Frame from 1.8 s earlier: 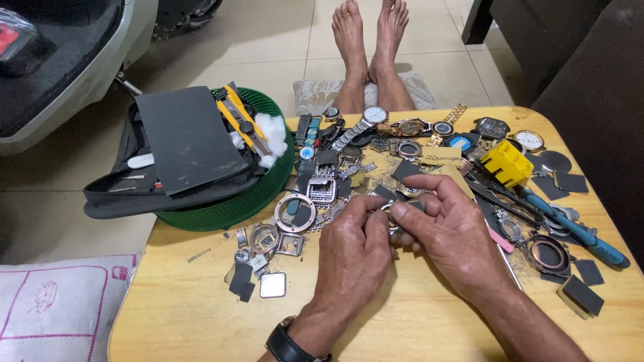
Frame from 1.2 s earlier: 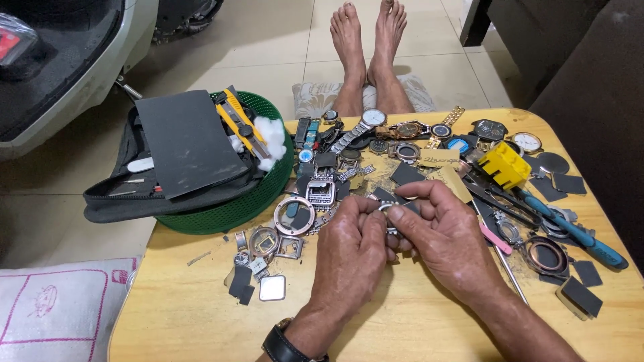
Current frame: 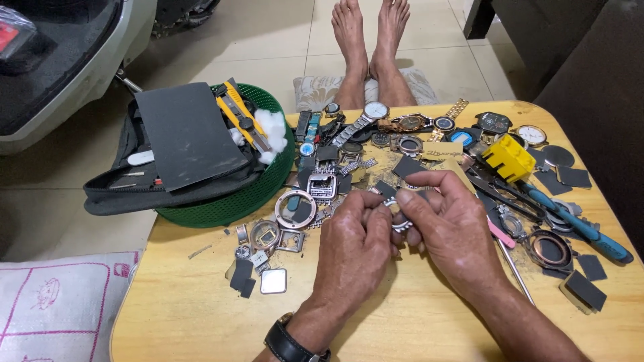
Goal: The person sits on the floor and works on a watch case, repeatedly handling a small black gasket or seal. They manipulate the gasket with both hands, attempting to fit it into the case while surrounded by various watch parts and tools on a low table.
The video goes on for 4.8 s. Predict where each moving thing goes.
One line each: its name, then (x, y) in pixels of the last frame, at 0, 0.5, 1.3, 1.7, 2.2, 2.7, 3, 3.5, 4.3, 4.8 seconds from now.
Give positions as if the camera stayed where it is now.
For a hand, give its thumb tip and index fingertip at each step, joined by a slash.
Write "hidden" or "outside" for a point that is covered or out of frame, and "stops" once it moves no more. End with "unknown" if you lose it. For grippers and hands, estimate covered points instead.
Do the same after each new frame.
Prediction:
left hand: (386, 214)/(391, 207) (390, 220)/(394, 206) (390, 219)/(391, 218) (390, 221)/(390, 219) (388, 219)/(389, 215) (395, 224)/(398, 225) (393, 223)/(395, 219) (388, 217)/(388, 211) (394, 219)/(395, 213) (391, 216)/(390, 209)

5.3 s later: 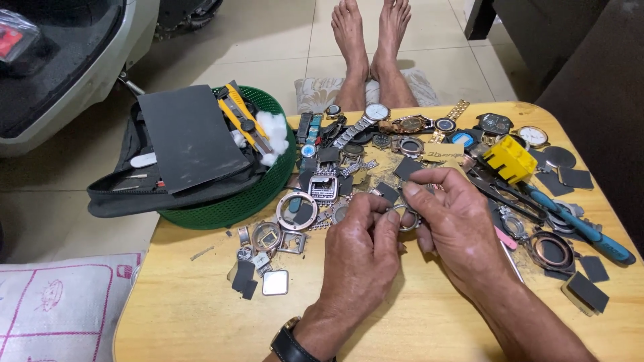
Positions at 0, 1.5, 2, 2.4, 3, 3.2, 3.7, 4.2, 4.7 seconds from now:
round silver watch case: (404, 218) (397, 221) (404, 220) (400, 219) (397, 218) stops
small black sandpaper piece: (427, 189) (417, 206) (427, 195) (423, 197) (423, 195) (413, 205) (423, 197) (410, 204) (414, 199)
left hand: (395, 220)/(393, 209) (388, 217)/(389, 214) (392, 221)/(397, 220) (389, 220)/(401, 212) (386, 219)/(392, 217) (382, 215)/(385, 209) (390, 217)/(398, 202) (383, 211)/(385, 205) (386, 211)/(387, 210)
right hand: (412, 192)/(411, 179) (402, 215)/(405, 186) (410, 198)/(411, 186) (406, 202)/(409, 183) (405, 199)/(408, 184) (398, 213)/(404, 184) (407, 198)/(411, 183) (398, 213)/(393, 201) (400, 204)/(406, 181)

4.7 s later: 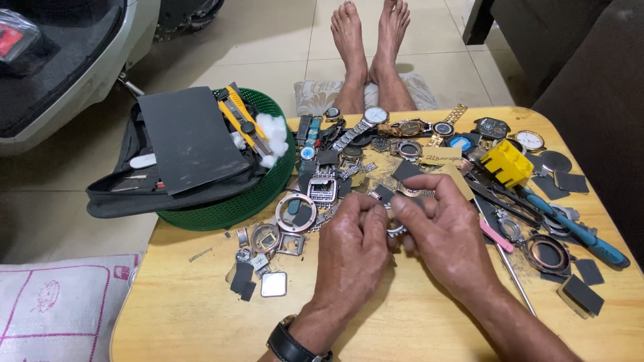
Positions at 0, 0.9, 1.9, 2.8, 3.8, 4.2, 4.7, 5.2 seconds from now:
round silver watch case: (393, 219) (401, 222) (397, 219) (401, 221) (400, 222) (398, 221) (404, 227) (403, 221)
small black sandpaper piece: (414, 203) (419, 197) (401, 213) (405, 213) (404, 214) (403, 214) (404, 222) (406, 219)
left hand: (386, 215)/(387, 213) (392, 221)/(399, 213) (390, 218)/(392, 211) (392, 221)/(394, 216) (392, 222)/(392, 219) (390, 219)/(390, 215) (395, 223)/(399, 223) (397, 226)/(400, 223)

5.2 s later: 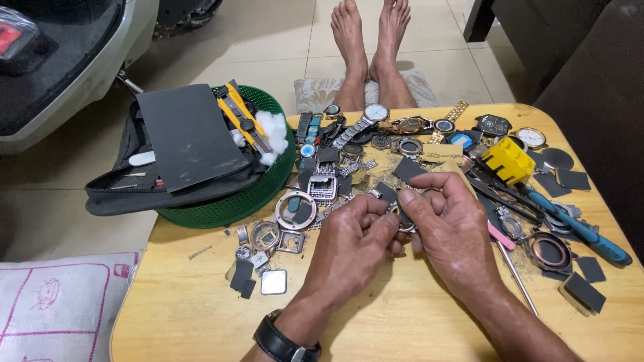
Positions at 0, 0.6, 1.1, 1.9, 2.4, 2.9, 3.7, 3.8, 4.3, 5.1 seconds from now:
round silver watch case: (401, 218) (402, 221) (392, 215) (397, 219) (391, 216) (390, 212) (394, 214) (396, 218) (404, 222) (401, 221)
small black sandpaper piece: (404, 216) (402, 220) (399, 220) (398, 217) (403, 228) (402, 223) (415, 202) (409, 208) (419, 193) (414, 200)
left hand: (395, 224)/(398, 221) (395, 223)/(398, 224) (385, 217)/(387, 202) (390, 222)/(391, 219) (389, 220)/(390, 217) (390, 217)/(391, 203) (390, 219)/(395, 207) (392, 219)/(398, 214) stops
right hand: (406, 200)/(411, 186) (403, 200)/(409, 186) (401, 205)/(405, 187) (399, 206)/(399, 199) (402, 214)/(398, 199) (400, 209)/(400, 198) (402, 208)/(403, 197) (401, 206)/(405, 189) (406, 195)/(408, 185) (400, 206)/(404, 187)

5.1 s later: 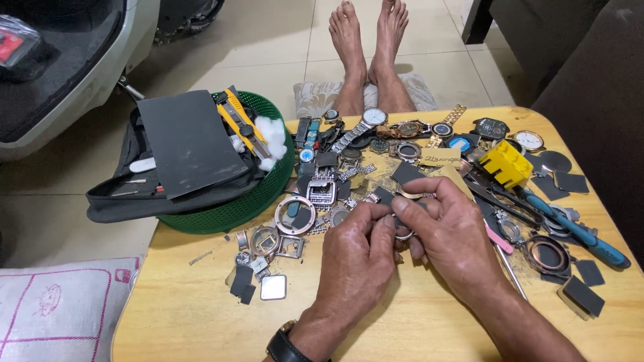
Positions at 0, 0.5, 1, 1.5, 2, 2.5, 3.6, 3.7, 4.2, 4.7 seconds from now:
small black sandpaper piece: (414, 204) (422, 197) (417, 208) (427, 196) (418, 209) (423, 201) (403, 214) (406, 208) (417, 206) (421, 206)
left hand: (393, 225)/(398, 223) (391, 224)/(395, 218) (386, 220)/(389, 214) (391, 229)/(400, 221) (388, 226)/(400, 217) (387, 224)/(393, 215) (382, 221)/(386, 211) (382, 221)/(384, 212) (382, 229)/(392, 219) (383, 222)/(395, 221)
right hand: (400, 210)/(404, 191) (407, 202)/(409, 188) (401, 213)/(408, 187) (409, 200)/(413, 186) (402, 213)/(409, 189) (406, 204)/(412, 184) (399, 208)/(405, 191) (396, 213)/(399, 202) (401, 209)/(408, 190) (400, 208)/(404, 197)

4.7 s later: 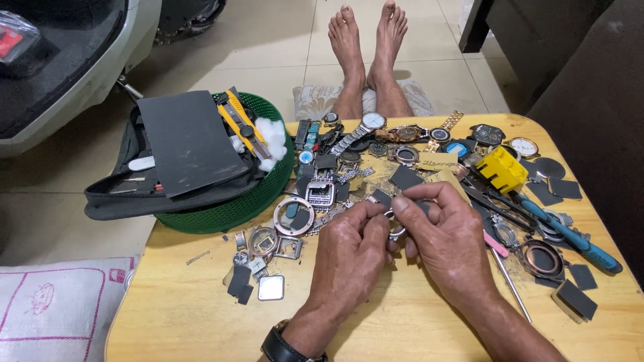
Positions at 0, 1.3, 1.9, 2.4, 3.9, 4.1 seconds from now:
left hand: (383, 223)/(395, 222) (388, 223)/(397, 218) (381, 221)/(387, 214) (381, 223)/(392, 206) (386, 221)/(391, 218) (385, 221)/(390, 218)

